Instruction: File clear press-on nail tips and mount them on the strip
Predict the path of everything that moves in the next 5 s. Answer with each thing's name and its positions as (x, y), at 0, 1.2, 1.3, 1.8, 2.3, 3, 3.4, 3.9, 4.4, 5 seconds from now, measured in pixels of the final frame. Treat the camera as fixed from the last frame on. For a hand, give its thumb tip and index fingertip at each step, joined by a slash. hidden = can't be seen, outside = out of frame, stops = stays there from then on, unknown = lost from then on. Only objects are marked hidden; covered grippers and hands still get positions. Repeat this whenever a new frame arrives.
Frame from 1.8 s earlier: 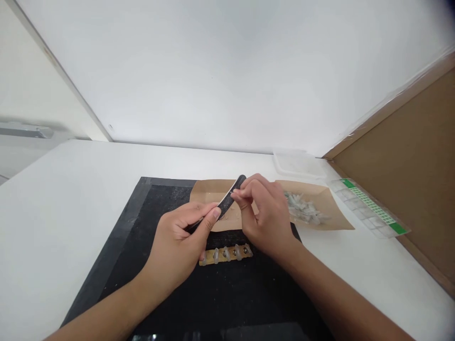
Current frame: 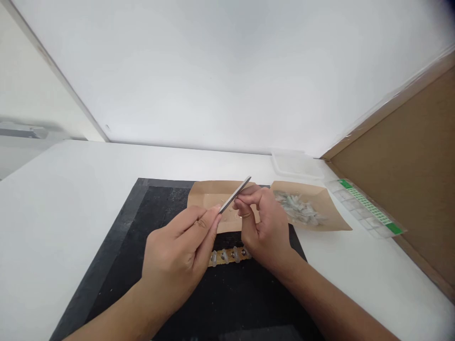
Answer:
black nail file: (223, 208) (219, 207) (219, 210) (222, 207) (222, 198) (222, 208) (222, 211) (221, 214) (221, 214) (218, 210)
clear press-on nail tip: (236, 198) (230, 196) (226, 206) (235, 202) (238, 204) (239, 199) (239, 202) (236, 203) (246, 201) (229, 205)
left hand: (215, 219)/(224, 210) (212, 217)/(226, 210) (213, 218)/(227, 210) (217, 216)/(225, 206) (214, 216)/(214, 203) (217, 217)/(230, 206) (219, 220)/(231, 209) (220, 219)/(233, 212) (222, 222)/(233, 217) (219, 218)/(224, 232)
right hand: (242, 200)/(240, 206) (235, 199)/(238, 212) (232, 201)/(237, 213) (239, 203)/(241, 203) (241, 210)/(246, 206) (242, 204)/(242, 198) (243, 207)/(243, 212) (243, 208)/(242, 217) (253, 204)/(250, 210) (236, 204)/(236, 214)

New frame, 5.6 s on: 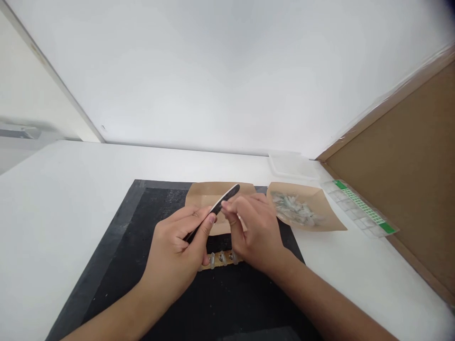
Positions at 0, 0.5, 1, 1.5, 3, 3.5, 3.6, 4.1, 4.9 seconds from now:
black nail file: (213, 211) (213, 209) (214, 206) (214, 208) (219, 210) (217, 209) (218, 209) (217, 207) (209, 198)
clear press-on nail tip: (223, 207) (224, 202) (229, 195) (226, 200) (229, 206) (226, 203) (226, 206) (229, 196) (226, 206)
left hand: (215, 217)/(225, 228) (214, 215)/(224, 226) (214, 215)/(222, 230) (214, 215)/(224, 215) (217, 219)/(229, 213) (214, 220)/(226, 215) (215, 219)/(225, 216) (215, 218)/(224, 216) (206, 207)/(213, 204)

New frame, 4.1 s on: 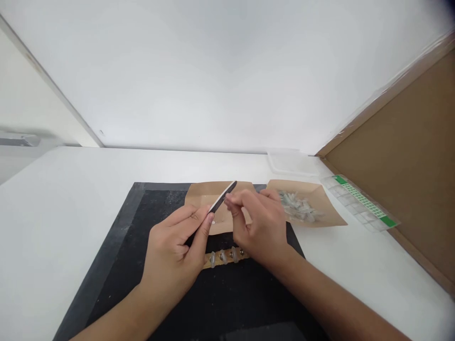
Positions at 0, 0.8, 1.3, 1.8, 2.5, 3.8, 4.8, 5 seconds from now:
black nail file: (213, 209) (204, 201) (167, 187) (171, 194) (170, 198) stops
clear press-on nail tip: (226, 198) (223, 208) (234, 206) (231, 211) (225, 229) (222, 226) stops
left hand: (212, 220)/(221, 217) (203, 209)/(210, 206) (167, 189)/(166, 184) (171, 189)/(169, 196) (223, 230)/(229, 230) (219, 226)/(219, 227) (215, 225)/(219, 229) (216, 226)/(220, 234)
right hand: (230, 204)/(230, 215) (228, 210)/(228, 214) (239, 208)/(234, 193) (233, 210)/(235, 200) (214, 240)/(224, 225) (219, 235)/(224, 223) (228, 227)/(222, 222) (226, 226)/(220, 222)

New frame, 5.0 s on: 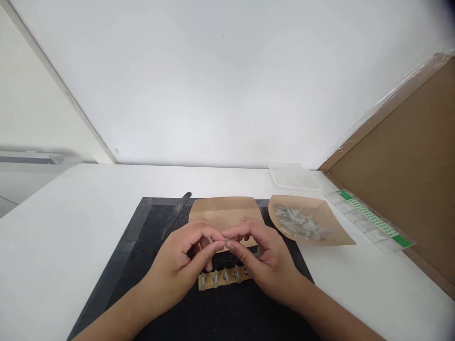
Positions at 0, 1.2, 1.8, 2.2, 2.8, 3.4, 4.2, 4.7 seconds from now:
black nail file: (176, 213) (176, 213) (176, 213) (175, 203) (212, 232) (207, 233) stops
clear press-on nail tip: (226, 241) (231, 233) (230, 229) (235, 222) (233, 225) (231, 224) (228, 220) (229, 216)
left hand: (219, 242)/(222, 250) (177, 211)/(182, 208) (173, 217)/(170, 215) (173, 206)/(172, 202) (215, 235)/(224, 227) (216, 235)/(226, 227) (213, 235)/(224, 225) (212, 234)/(224, 225)
right hand: (228, 242)/(222, 238) (233, 234)/(232, 237) (234, 231)/(232, 232) (237, 223)/(238, 228) (236, 229)/(238, 236) (234, 228)/(236, 236) (229, 227)/(234, 237) (230, 224)/(235, 234)

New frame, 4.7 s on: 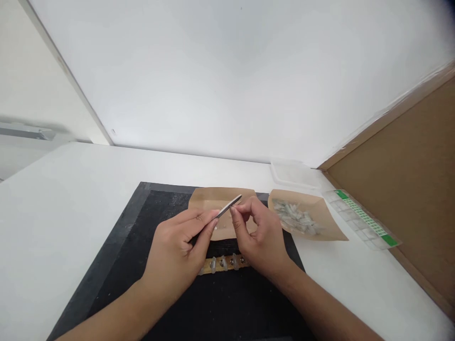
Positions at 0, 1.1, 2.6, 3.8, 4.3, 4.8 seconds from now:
clear press-on nail tip: (232, 207) (232, 208) (234, 214) stops
right hand: (232, 214)/(237, 224) (234, 213)/(237, 223) (237, 220)/(242, 231) (241, 222)/(245, 232) stops

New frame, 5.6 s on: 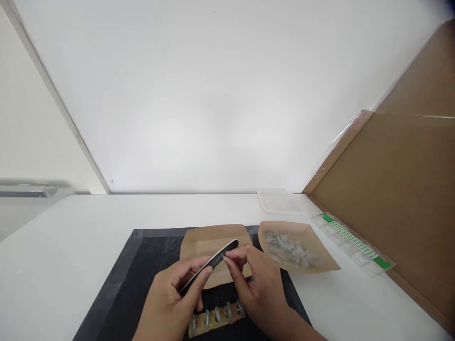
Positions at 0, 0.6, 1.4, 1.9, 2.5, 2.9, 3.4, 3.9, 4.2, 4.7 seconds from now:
clear press-on nail tip: (225, 256) (233, 249) (234, 248) (232, 251) (231, 249) (228, 247) (222, 249) (220, 247) (219, 248) (222, 246)
right hand: (231, 260)/(229, 260) (236, 251)/(233, 254) (235, 250)/(240, 258) (234, 257)/(235, 260) (234, 254)/(234, 257) (230, 250)/(233, 263) (224, 254)/(227, 266) (223, 254)/(226, 267) (220, 254)/(224, 266) (223, 250)/(228, 262)

